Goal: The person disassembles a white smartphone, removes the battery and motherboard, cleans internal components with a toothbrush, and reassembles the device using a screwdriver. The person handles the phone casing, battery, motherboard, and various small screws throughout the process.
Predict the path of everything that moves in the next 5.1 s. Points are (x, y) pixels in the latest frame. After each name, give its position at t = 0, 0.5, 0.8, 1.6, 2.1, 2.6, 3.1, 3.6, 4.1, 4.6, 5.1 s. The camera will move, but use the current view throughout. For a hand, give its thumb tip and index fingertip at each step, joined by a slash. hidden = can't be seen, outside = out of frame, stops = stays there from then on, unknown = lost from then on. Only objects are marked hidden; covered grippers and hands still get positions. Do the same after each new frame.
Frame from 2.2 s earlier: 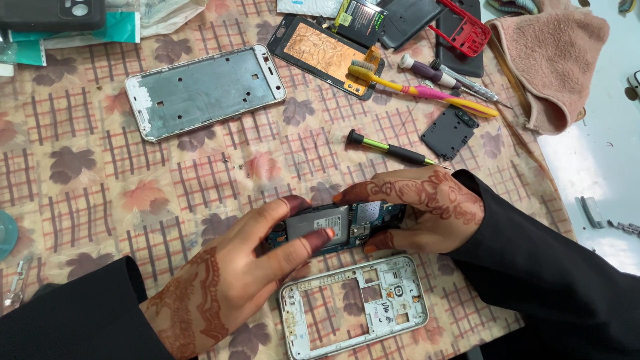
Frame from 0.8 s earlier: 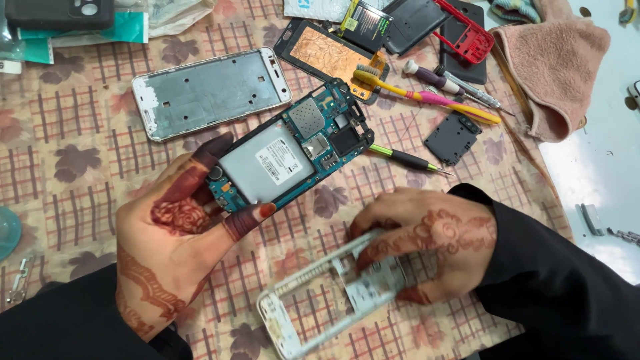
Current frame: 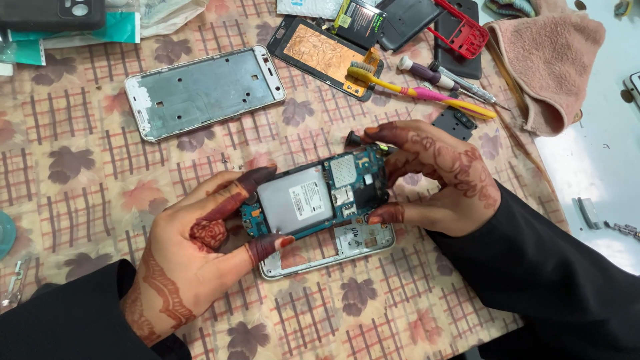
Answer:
phone chassis with motherboard and battery: (315, 198) (320, 204) (320, 205) (334, 203) (332, 208) (331, 207) (328, 206) (323, 211) (321, 220) stops
white phone rear housing frame: (326, 243) (326, 243) (326, 243) (326, 243) (326, 243) (326, 243) (326, 243) (326, 243) (320, 225) (319, 222) (317, 220)
left hand: (277, 240)/(270, 183) (282, 248)/(275, 184) (282, 250)/(277, 184) (265, 237)/(272, 195) (262, 235)/(270, 205) (261, 240)/(265, 214) (262, 244)/(268, 220) (265, 263)/(284, 230) (277, 280)/(297, 248) (277, 304)/(299, 260) (268, 303)/(281, 268)
right hand: (375, 222)/(374, 133) (377, 225)/(368, 156) (375, 225)/(367, 159) (381, 202)/(379, 178) (381, 208)/(387, 190) (380, 212)/(382, 190) (380, 211)/(381, 190) (380, 218)/(376, 198) (381, 229)/(378, 218) (380, 233)/(373, 225) (385, 263)/(374, 237)

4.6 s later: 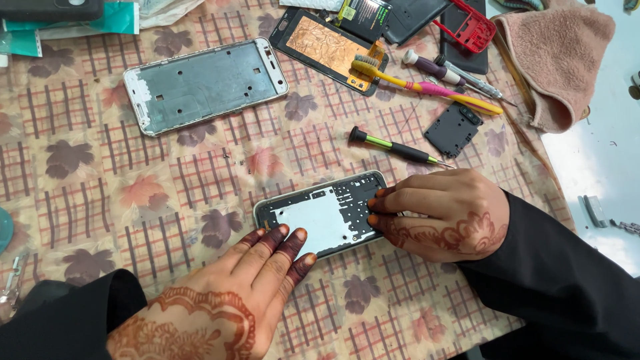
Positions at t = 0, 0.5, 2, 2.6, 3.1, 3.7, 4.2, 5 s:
phone chassis with motherboard and battery: (322, 218) (320, 216) (328, 233) (323, 233) (321, 231) (328, 250) (323, 262) (328, 258)
white phone rear housing frame: (322, 219) (320, 217) (328, 230) (323, 231) (321, 229) (328, 248) (323, 262) (328, 258)
black and green screwdriver: (397, 148) (397, 148) (397, 148) (397, 148) (397, 148) (397, 148) (395, 148) (328, 198)
left hand: (279, 301)/(301, 257) (269, 300)/(282, 265) (291, 247)/(283, 216) (285, 249)/(277, 229) (288, 242)/(277, 228) (296, 267)/(289, 236) (273, 224)/(242, 207) (304, 322)/(314, 291)
right hand: (383, 230)/(376, 222) (388, 261)/(377, 235) (371, 225)/(369, 195) (365, 233)/(374, 215) (370, 225)/(373, 209) (372, 237)/(377, 221) (395, 156)/(384, 134) (359, 212)/(343, 194)

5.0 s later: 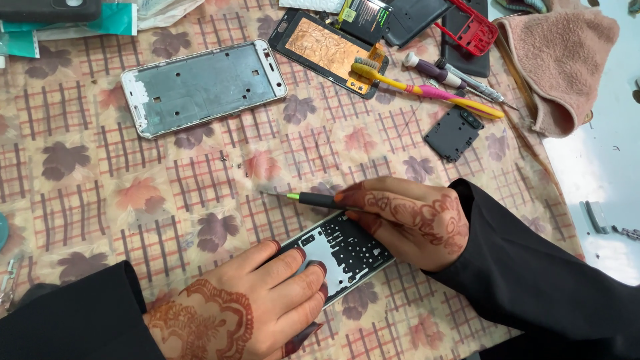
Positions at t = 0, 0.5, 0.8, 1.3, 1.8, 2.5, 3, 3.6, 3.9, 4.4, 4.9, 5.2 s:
phone chassis with motherboard and battery: (330, 262) (332, 272) (333, 271) (329, 270) (305, 222) (314, 269) (315, 256) stops
white phone rear housing frame: (330, 262) (332, 272) (333, 271) (329, 270) (305, 222) (319, 267) (320, 254) stops
black and green screwdriver: (330, 202) (318, 216) (315, 212) (363, 192) (400, 174) (450, 160) (405, 208) (395, 210) stops
left hand: (305, 327)/(315, 295) (304, 334)/(322, 299) (306, 332)/(322, 297) (299, 330)/(313, 269) (300, 269)/(270, 192) (317, 334)/(298, 246) (297, 310)/(298, 210) (298, 310)/(303, 211) stops
right hand: (361, 216)/(346, 198) (351, 261)/(327, 232) (351, 255)/(323, 225) (399, 216)/(390, 207) (453, 186)/(436, 176) (513, 177)/(498, 170) (457, 222)/(439, 212) (438, 226)/(423, 218) stops

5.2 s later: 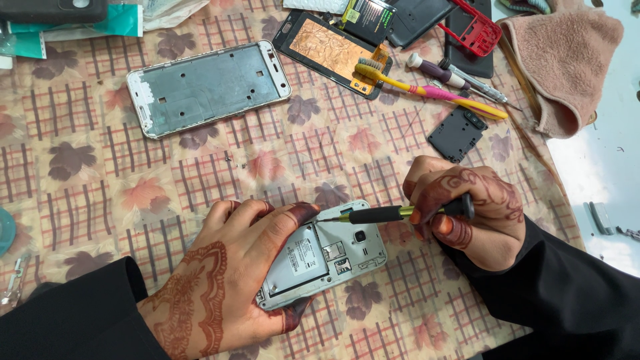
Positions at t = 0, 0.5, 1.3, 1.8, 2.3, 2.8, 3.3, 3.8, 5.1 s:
phone chassis with motherboard and battery: (316, 255) (317, 255) (318, 254) (316, 253) (317, 258) (326, 242) (327, 237) (335, 283) (327, 299)
white phone rear housing frame: (321, 253) (322, 253) (323, 252) (321, 251) (322, 256) (332, 240) (333, 236) (340, 282) (332, 298)
black and green screwdriver: (397, 213) (396, 212) (395, 208) (384, 217) (346, 209) (352, 190) (347, 182) (347, 246) (365, 294)
left hand: (300, 314)/(307, 213) (300, 313)/(307, 212) (300, 312)/(308, 213) (303, 309)/(306, 213) (299, 308)/(301, 215) (307, 288)/(305, 191) (310, 280)/(307, 185) (313, 330)/(321, 232) (316, 358)/(300, 313)
right hand: (438, 228)/(425, 220) (439, 229)/(423, 219) (422, 225)/(417, 208) (394, 218)/(404, 223) (362, 202)/(373, 185) (338, 212)/(390, 173) (346, 199)/(370, 161) (376, 238)/(367, 255) (367, 291)/(393, 289)

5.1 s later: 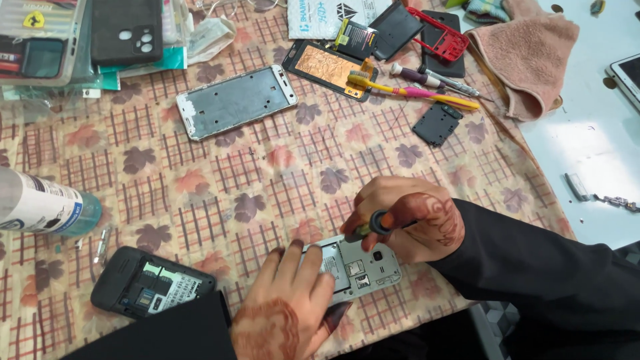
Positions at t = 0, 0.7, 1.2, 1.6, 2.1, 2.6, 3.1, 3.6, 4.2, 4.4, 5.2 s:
phone chassis with motherboard and battery: (342, 268) (341, 266) (341, 267) (342, 268) (341, 264) (341, 264) (343, 265) (340, 264) (332, 243) (326, 232) (326, 232)
white phone rear housing frame: (347, 267) (346, 265) (346, 266) (347, 267) (345, 263) (344, 263) (346, 264) (344, 263) (336, 242) (329, 231) (330, 231)
black and green screwdriver: (364, 230) (360, 219) (352, 219) (352, 222) (354, 204) (354, 213) (356, 210) (359, 196) (376, 175) (377, 173) (375, 179)
left hand: (335, 319)/(319, 280) (312, 315)/(317, 275) (321, 315)/(324, 257) (324, 318)/(314, 274) (320, 314)/(309, 279) (320, 316)/(312, 278) (320, 316)/(312, 277) (322, 316)/(307, 281) (316, 289)/(311, 252) (312, 277)/(305, 244) (310, 276)/(305, 243)
right hand: (368, 233)/(383, 217) (365, 249)/(377, 207) (355, 233)/(361, 201) (354, 237)/(364, 205) (363, 208)/(380, 176) (359, 224)/(375, 190) (352, 233)/(377, 186) (363, 205)/(378, 160) (375, 187)/(403, 134) (376, 183)/(406, 133) (377, 190)/(396, 141)

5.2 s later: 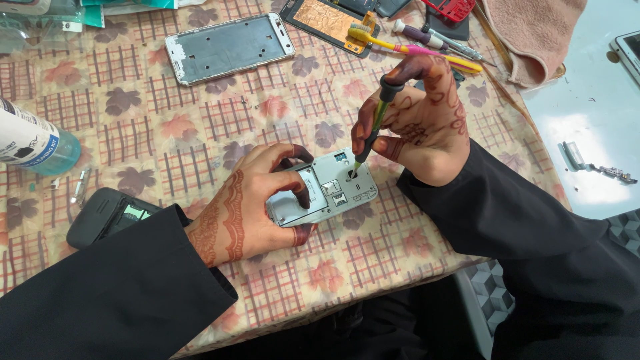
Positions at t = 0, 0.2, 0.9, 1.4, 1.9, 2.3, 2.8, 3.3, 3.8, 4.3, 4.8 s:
phone chassis with motherboard and battery: (320, 190) (320, 190) (320, 190) (320, 191) (321, 190) (320, 188) (317, 189) (322, 200) stops
white phone rear housing frame: (324, 189) (324, 189) (324, 189) (324, 190) (325, 189) (324, 187) (321, 188) (327, 199) stops
black and green screwdriver: (373, 132) (374, 132) (369, 133) (366, 138) (370, 159) (366, 161) (373, 168) (368, 172) (370, 169) (372, 171) (369, 163)
left hand: (302, 234)/(298, 201) (303, 235)/(298, 202) (302, 235)/(298, 201) (304, 235)/(308, 187) (306, 234)/(306, 190) (309, 231)/(307, 189) (307, 235)/(305, 193) (304, 242)/(310, 198) (304, 245)/(308, 201) stops
right hand: (375, 146)/(398, 87) (374, 147)/(398, 89) (372, 147)/(392, 91) (367, 151)/(384, 98) (377, 167)/(385, 125) (367, 174)/(386, 135) (379, 176)/(392, 143) (365, 194)/(385, 155) (365, 198)/(386, 139) (370, 198)/(390, 146) (375, 176)/(389, 127)

